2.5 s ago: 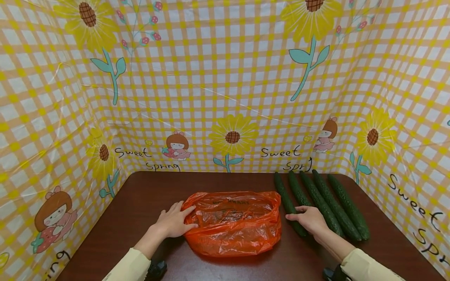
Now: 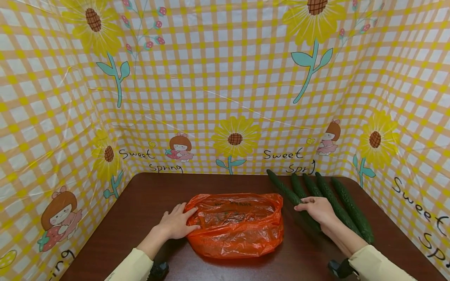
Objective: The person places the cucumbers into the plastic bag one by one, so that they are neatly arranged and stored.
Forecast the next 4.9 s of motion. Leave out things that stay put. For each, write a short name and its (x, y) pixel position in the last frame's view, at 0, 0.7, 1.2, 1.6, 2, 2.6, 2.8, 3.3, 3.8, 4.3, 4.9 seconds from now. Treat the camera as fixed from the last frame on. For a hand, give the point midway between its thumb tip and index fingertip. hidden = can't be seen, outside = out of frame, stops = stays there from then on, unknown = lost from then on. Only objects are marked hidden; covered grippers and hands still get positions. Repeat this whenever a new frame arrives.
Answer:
slender dark green cucumber: (293, 201) (288, 195) (278, 191) (270, 193) (262, 194) (251, 198) (247, 201) (243, 202) (240, 202) (242, 200) (238, 199)
right hand: (307, 203) (304, 198) (296, 196) (289, 195) (282, 195) (271, 198) (269, 200) (264, 202) (262, 200) (262, 199) (257, 198)

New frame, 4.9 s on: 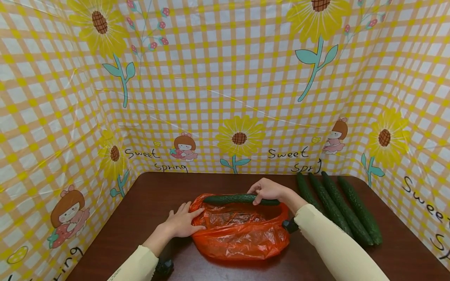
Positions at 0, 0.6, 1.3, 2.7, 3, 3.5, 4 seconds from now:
right hand: (262, 198) (262, 200) (262, 198) (275, 200) (277, 199) (273, 200) (273, 208)

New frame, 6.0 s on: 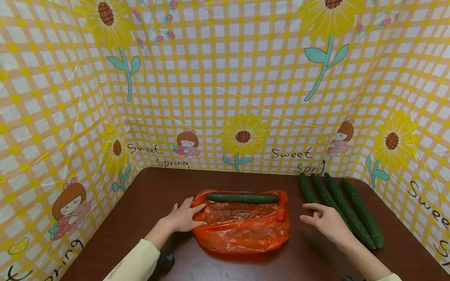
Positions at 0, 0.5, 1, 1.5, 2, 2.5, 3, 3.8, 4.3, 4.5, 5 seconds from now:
right hand: (310, 209) (326, 208) (333, 210) (330, 214) (327, 213) (327, 214) (328, 214) (328, 212) (326, 212) stops

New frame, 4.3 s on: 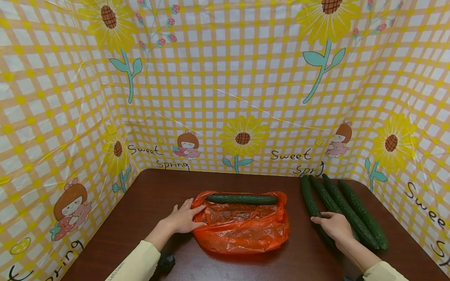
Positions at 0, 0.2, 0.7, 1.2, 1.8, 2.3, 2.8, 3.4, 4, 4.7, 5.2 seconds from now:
long dark green cucumber: (314, 212) (314, 211) (314, 211) (314, 211) (314, 212) (314, 212) (315, 211) (316, 207) (305, 201) (287, 196) (272, 198)
right hand: (325, 213) (325, 214) (325, 216) (325, 216) (324, 217) (324, 215) (326, 213) (328, 206) (321, 203) (306, 201) (294, 200)

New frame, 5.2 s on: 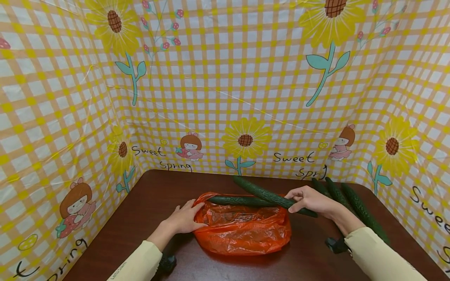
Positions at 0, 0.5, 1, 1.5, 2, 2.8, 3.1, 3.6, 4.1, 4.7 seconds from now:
long dark green cucumber: (274, 200) (260, 205) (251, 209) (246, 207) (243, 207) stops
right hand: (296, 203) (286, 210) (275, 211) (270, 208) (268, 207) (266, 205) (267, 205) (267, 207) (274, 209) (275, 219)

